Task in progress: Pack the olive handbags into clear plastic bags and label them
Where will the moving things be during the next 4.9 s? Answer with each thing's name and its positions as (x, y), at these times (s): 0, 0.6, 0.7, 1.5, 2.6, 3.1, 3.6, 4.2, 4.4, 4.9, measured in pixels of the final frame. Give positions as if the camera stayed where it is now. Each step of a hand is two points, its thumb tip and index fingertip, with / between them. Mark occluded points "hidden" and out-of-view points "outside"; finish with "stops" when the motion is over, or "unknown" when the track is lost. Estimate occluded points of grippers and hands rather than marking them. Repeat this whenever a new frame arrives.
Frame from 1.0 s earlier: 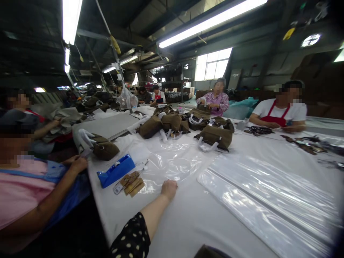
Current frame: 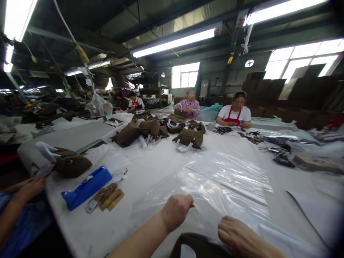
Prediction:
olive handbag: (198, 248) (198, 248) (198, 248) (198, 248) (198, 248) outside outside outside outside outside
clear plastic bag: (185, 199) (195, 204) (194, 202) (220, 201) (221, 187) (211, 214) stops
left hand: (191, 205)/(190, 208) (174, 207)/(175, 213) (177, 205)/(175, 206) (193, 203)/(183, 202) (177, 188)/(178, 186) (177, 234)/(177, 237) outside outside (275, 256)/outside outside
right hand: (226, 233)/(221, 240) (231, 239)/(233, 245) (230, 241)/(228, 240) (252, 238)/(251, 239) (282, 235)/(266, 227) outside outside unknown

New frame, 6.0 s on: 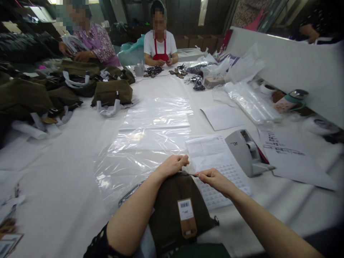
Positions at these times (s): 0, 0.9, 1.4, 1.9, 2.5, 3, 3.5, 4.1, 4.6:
olive handbag: (175, 210) (175, 211) (165, 216) (165, 216) (165, 216) (165, 216) (165, 216) (167, 229) outside
clear plastic bag: (137, 168) (137, 168) (137, 168) (137, 168) (136, 167) (143, 174) (155, 185) (161, 220) hidden
small thread snips: (195, 175) (197, 169) (277, 167) hidden hidden hidden hidden hidden hidden
left hand: (188, 157)/(188, 166) (185, 157)/(183, 163) (80, 152)/(84, 160) unknown
right hand: (197, 175)/(194, 182) (201, 167)/(198, 172) (280, 162)/(280, 161) (227, 180)/(229, 171) (185, 173)/(184, 164) (189, 180)/(196, 180) (196, 185)/(197, 189) (220, 234)/(219, 234) outside

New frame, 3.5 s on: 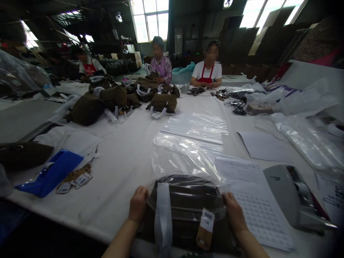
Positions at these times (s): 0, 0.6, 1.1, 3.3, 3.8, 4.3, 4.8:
olive handbag: (185, 215) (185, 226) outside (176, 192) (183, 183) (188, 177) (179, 165)
clear plastic bag: (185, 179) (185, 209) outside (182, 173) (188, 169) (193, 167) (182, 175)
left hand: (145, 192)/(147, 198) (133, 252)/outside outside (94, 131)/(104, 127) (55, 147)/(84, 112) (131, 126)/(138, 132) (142, 182)/(141, 184)
right hand: (221, 199)/(222, 204) outside outside unknown

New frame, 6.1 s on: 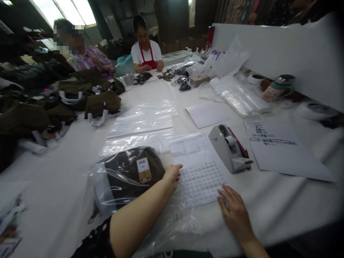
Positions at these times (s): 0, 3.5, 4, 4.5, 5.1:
white sticker label sheet: (200, 168) (192, 166) (189, 166) (192, 160) (192, 160)
small white sticker label: hidden hidden hidden (175, 150) (96, 214)
right hand: (219, 199)/(217, 191) (219, 162)/(215, 164) (222, 160)/(219, 165) (217, 161)/(213, 155) (112, 209)/(116, 192)

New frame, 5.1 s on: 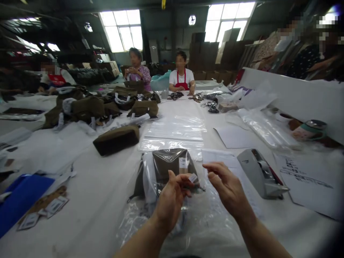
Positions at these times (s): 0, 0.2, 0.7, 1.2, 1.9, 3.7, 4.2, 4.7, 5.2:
olive handbag: (164, 172) (164, 172) (164, 178) (167, 172) (167, 172) hidden (168, 194) (165, 192) (165, 190)
clear plastic bag: (164, 193) (164, 193) (159, 193) (166, 182) (166, 182) hidden (171, 182) (167, 181) (166, 179)
small white sticker label: (193, 178) (166, 190) (151, 157) (163, 157) (140, 158) hidden hidden hidden hidden
left hand: (170, 170)/(192, 178) (146, 182)/(169, 191) (129, 173)/(135, 170) (146, 166)/(148, 160) (138, 168)/(141, 163) unknown
right hand: (209, 175)/(204, 168) (171, 185)/(173, 186) (150, 156)/(155, 160) (168, 151)/(170, 153) (141, 155)/(145, 159) unknown

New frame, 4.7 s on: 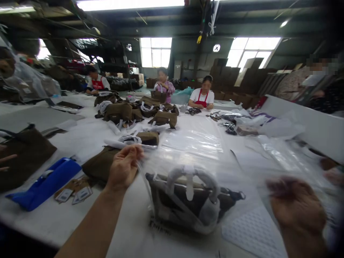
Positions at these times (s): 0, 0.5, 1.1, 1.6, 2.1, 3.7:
olive handbag: (191, 201) (188, 199) (184, 151) (183, 177) stops
clear plastic bag: (199, 190) (195, 188) (197, 156) (185, 199) (182, 201) (188, 198)
left hand: (136, 150)/(137, 148) (137, 148)/(142, 146) (146, 147)/(149, 153) (145, 220)/(146, 220) (152, 195)/(153, 196) (184, 201)/(186, 189)

